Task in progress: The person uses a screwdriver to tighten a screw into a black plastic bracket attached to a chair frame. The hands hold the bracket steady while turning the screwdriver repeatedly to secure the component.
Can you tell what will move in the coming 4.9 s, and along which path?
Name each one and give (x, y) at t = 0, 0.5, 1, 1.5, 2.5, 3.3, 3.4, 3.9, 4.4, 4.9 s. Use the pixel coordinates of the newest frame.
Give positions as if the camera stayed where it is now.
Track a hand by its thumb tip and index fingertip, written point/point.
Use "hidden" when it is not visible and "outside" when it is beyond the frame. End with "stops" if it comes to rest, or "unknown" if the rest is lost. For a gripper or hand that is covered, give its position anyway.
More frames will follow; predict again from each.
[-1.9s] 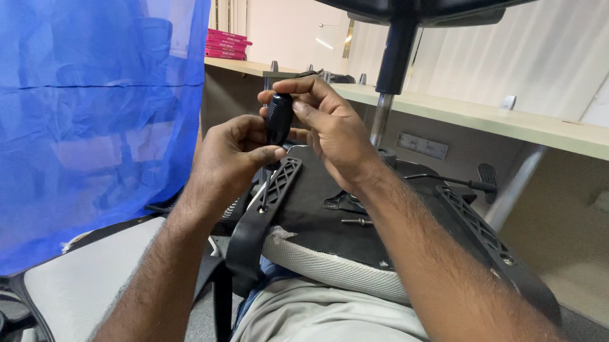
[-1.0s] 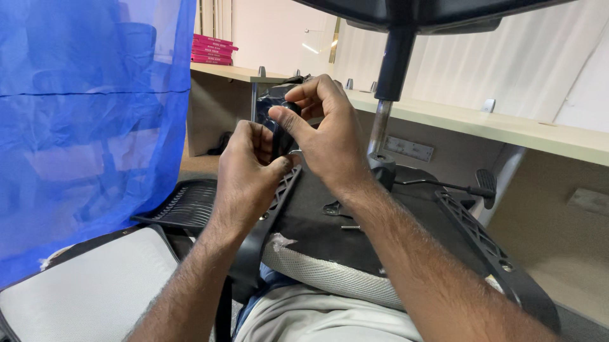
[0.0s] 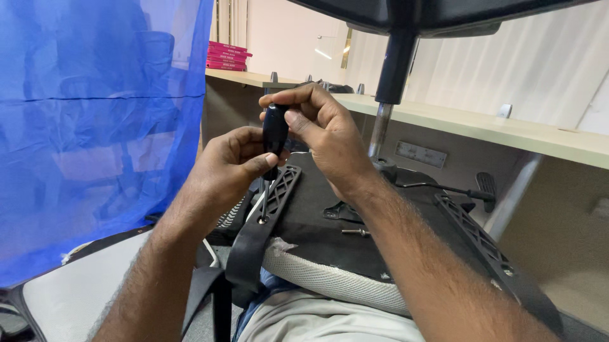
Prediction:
black-handled screwdriver: (273, 148) (281, 148) (276, 150) (279, 152) (291, 154) (281, 151) (282, 150) (279, 148) (283, 144) (281, 144)
left hand: (277, 153)/(282, 137) (288, 158)/(277, 140) (295, 161)/(274, 143) (274, 156)/(279, 141) (298, 168)/(282, 154) (283, 145)/(278, 130) (275, 141)/(277, 125) (278, 152)/(292, 140) (285, 150)/(280, 130) (290, 158)/(278, 142)
right hand: (288, 114)/(274, 104) (264, 114)/(291, 100) (270, 118)/(285, 105) (291, 113)/(280, 105) (272, 115)/(300, 96) (278, 116)/(288, 103) (280, 115)/(284, 102) (286, 113)/(273, 100) (280, 111)/(285, 90) (274, 104)/(299, 87)

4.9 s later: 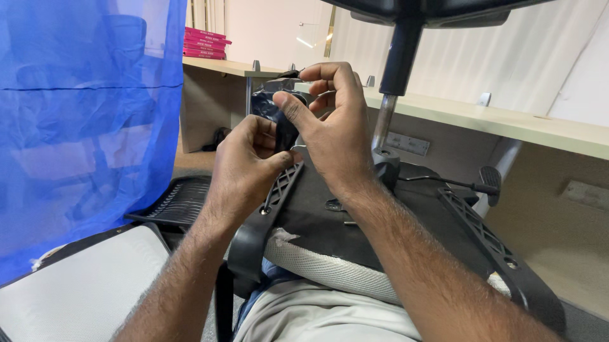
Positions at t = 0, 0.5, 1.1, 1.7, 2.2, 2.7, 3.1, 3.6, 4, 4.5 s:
left hand: (292, 156)/(278, 140) (296, 161)/(270, 145) (275, 147)/(278, 129) (278, 161)/(279, 137) (286, 161)/(277, 144) (296, 161)/(277, 147) (295, 160)/(272, 151) (280, 149)/(274, 138) (278, 156)/(289, 144) (282, 155)/(284, 140)
right hand: (277, 100)/(303, 80) (270, 109)/(291, 95) (288, 107)/(282, 96) (299, 105)/(277, 96) (281, 111)/(287, 91) (271, 106)/(302, 90) (264, 113)/(291, 96) (275, 114)/(287, 98) (279, 116)/(274, 103) (280, 112)/(277, 92)

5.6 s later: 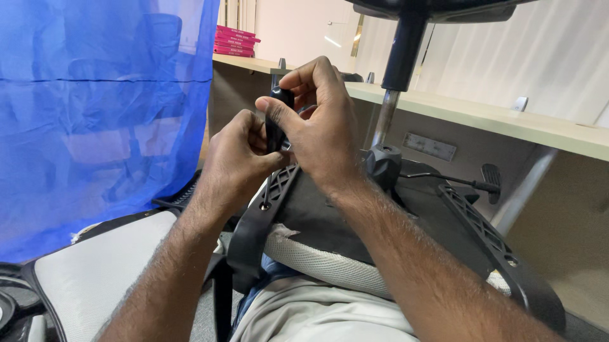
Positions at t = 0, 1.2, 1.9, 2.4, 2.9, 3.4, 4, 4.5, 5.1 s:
black-handled screwdriver: (274, 138) (272, 137) (289, 135) (284, 135) (276, 137) (271, 140) (269, 141) (270, 139) (275, 132)
left hand: (293, 159)/(265, 144) (276, 149)/(287, 134) (299, 152)/(288, 138) (298, 152)/(276, 142) (284, 143)/(284, 129) (274, 152)/(279, 129) (271, 153)/(273, 129) (281, 154)/(274, 136) (287, 145)/(271, 133)
right hand: (258, 102)/(287, 90) (279, 103)/(277, 90) (274, 98)/(301, 77) (268, 102)/(290, 87) (268, 103)/(270, 88) (271, 104)/(267, 88) (277, 105)/(267, 91) (287, 99)/(267, 88) (263, 103)/(283, 82)

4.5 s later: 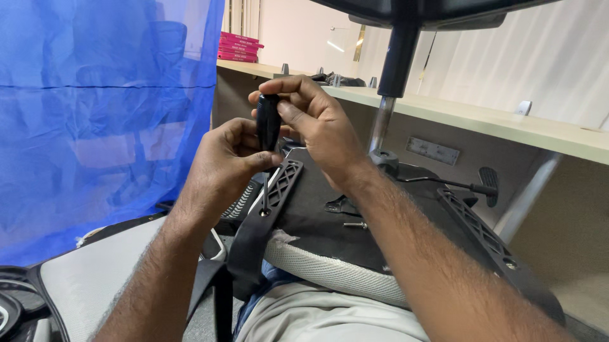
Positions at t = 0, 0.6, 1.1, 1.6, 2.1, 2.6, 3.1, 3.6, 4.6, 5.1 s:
black-handled screwdriver: (267, 141) (272, 134) (274, 135) (271, 138) (271, 136) (275, 137) (275, 140) (272, 142) (282, 143) (276, 138)
left hand: (278, 154)/(272, 138) (284, 147)/(269, 135) (288, 149)/(271, 139) (268, 146)/(278, 130) (270, 148)/(273, 130) (286, 153)/(272, 142) (292, 151)/(276, 140) (269, 148)/(272, 127) (291, 161)/(282, 145) (287, 157)/(274, 144)
right hand: (283, 102)/(264, 91) (260, 106)/(280, 86) (263, 104)/(278, 88) (278, 108)/(272, 91) (282, 104)/(270, 83) (259, 107)/(278, 85) (267, 109)/(271, 91) (282, 108)/(267, 92) (256, 106)/(290, 89) (265, 107)/(288, 90)

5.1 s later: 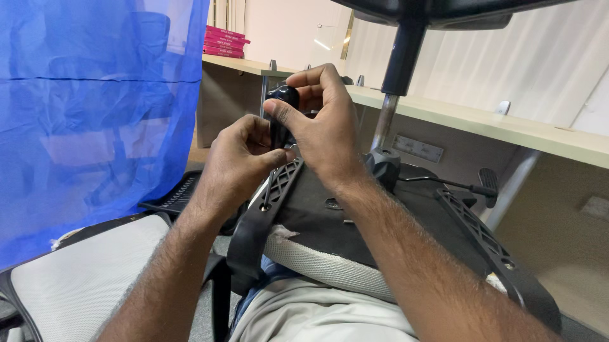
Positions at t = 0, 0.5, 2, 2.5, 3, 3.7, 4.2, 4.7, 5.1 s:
left hand: (290, 156)/(276, 142) (274, 147)/(277, 128) (287, 154)/(273, 144) (293, 157)/(270, 144) (274, 143)/(280, 131) (272, 146)/(278, 130) (287, 156)/(268, 141) (294, 158)/(272, 146) (274, 145)/(270, 129)
right hand: (269, 104)/(292, 87) (281, 105)/(280, 85) (261, 110)/(283, 85) (263, 109)/(282, 91) (278, 103)/(277, 88) (275, 110)/(277, 76) (262, 110)/(280, 74) (268, 103)/(287, 86) (288, 105)/(283, 90)

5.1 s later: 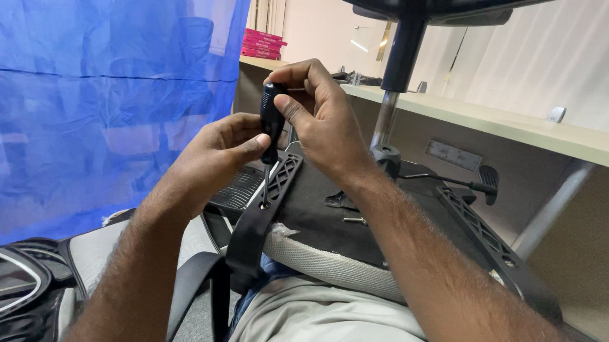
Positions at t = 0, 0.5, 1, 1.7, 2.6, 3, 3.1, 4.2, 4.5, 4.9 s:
left hand: (267, 135)/(269, 122) (277, 153)/(277, 132) (287, 150)/(269, 139) (275, 142)/(269, 125) (269, 143)/(272, 128) (281, 154)/(275, 139) (284, 155)/(277, 139) (274, 148)/(282, 135) (277, 147)/(275, 135) (283, 154)/(272, 140)
right hand: (278, 97)/(273, 82) (284, 97)/(271, 80) (248, 100)/(277, 81) (270, 95)/(279, 79) (273, 95)/(269, 74) (250, 95)/(273, 76) (247, 97)/(274, 81) (280, 95)/(261, 82) (267, 94)/(265, 79) (255, 98)/(277, 81)

